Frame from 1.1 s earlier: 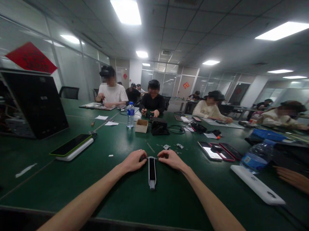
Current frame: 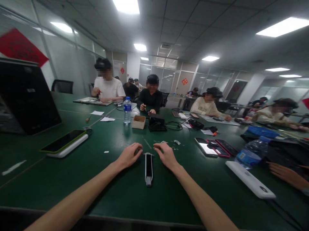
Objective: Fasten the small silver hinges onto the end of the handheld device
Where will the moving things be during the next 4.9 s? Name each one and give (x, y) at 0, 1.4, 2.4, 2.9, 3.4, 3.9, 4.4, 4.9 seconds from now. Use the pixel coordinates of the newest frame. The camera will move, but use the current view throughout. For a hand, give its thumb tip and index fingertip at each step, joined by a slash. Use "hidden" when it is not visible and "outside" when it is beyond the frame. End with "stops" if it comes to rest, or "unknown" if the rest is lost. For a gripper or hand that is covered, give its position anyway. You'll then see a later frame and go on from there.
left hand: (141, 151)/(142, 150) (139, 157)/(141, 156) (143, 157)/(144, 156) stops
right hand: (155, 149)/(152, 148) (155, 156)/(153, 156) (153, 157)/(153, 157) (160, 149)/(159, 150) (164, 144)/(161, 143) (168, 142)/(167, 143) (171, 147)/(172, 147) (171, 147)/(171, 147)

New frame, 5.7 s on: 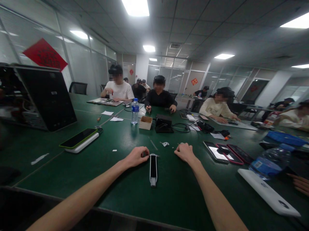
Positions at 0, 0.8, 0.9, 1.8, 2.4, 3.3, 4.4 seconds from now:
right hand: (176, 151)/(177, 153) (155, 153)/(152, 152) (154, 154)/(151, 154) (164, 152)/(164, 154) (159, 157)/(159, 158) stops

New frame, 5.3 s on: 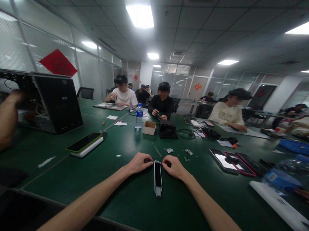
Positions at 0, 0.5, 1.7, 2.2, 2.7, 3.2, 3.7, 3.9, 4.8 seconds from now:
right hand: (163, 164)/(163, 166) (163, 164)/(163, 167) (166, 160)/(166, 162) (205, 151)/(210, 149) (202, 150)/(208, 146) (202, 150)/(211, 149) (195, 151)/(193, 148) (194, 151)/(191, 150) (189, 155)/(186, 154)

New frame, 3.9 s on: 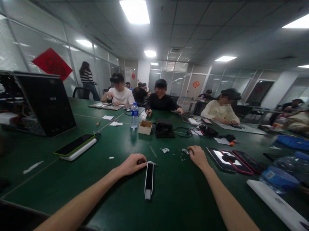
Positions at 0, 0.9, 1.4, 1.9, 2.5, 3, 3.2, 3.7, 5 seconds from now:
right hand: (190, 150)/(187, 149) (185, 154)/(181, 153) (183, 155)/(184, 158) (168, 156)/(167, 158) (158, 165)/(156, 165) (158, 166)/(157, 165) (158, 166)/(158, 166) (157, 166)/(157, 166) (155, 167)/(154, 165)

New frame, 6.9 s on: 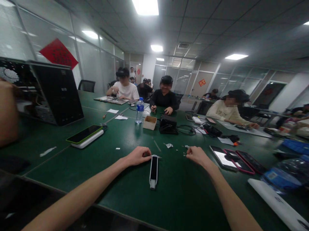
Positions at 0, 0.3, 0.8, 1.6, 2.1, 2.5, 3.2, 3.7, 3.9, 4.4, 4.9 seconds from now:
right hand: (187, 156)/(185, 156) (166, 155)/(163, 155) (161, 159)/(159, 158) (193, 146)/(196, 144) (202, 145)/(210, 142) (202, 146)/(212, 144) (203, 147)/(207, 142) (204, 147)/(202, 143) stops

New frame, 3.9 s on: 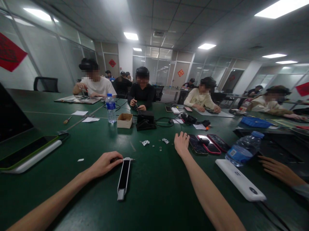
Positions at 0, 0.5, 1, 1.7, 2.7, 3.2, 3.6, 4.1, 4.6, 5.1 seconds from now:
small silver hinge: (145, 142) (145, 142) (145, 142) (145, 142) (145, 142) (143, 147) (125, 159) (117, 155) (118, 161) (121, 160)
left hand: (123, 160)/(124, 161) (122, 161)/(124, 161) (122, 161)/(123, 161) (122, 160)/(123, 161) (122, 161)/(125, 162) (122, 165)/(124, 158) (121, 157)/(124, 152) (114, 155)/(117, 153) (115, 159)/(118, 158) (117, 159)/(119, 160)
right hand: (179, 139)/(177, 135) (179, 138)/(177, 136) (179, 140)/(177, 136) (179, 139)/(177, 136) (164, 140)/(162, 136) (147, 148)/(146, 148) (130, 160)/(126, 160) (135, 157)/(134, 157) (136, 162)/(135, 163) (136, 163)/(135, 163)

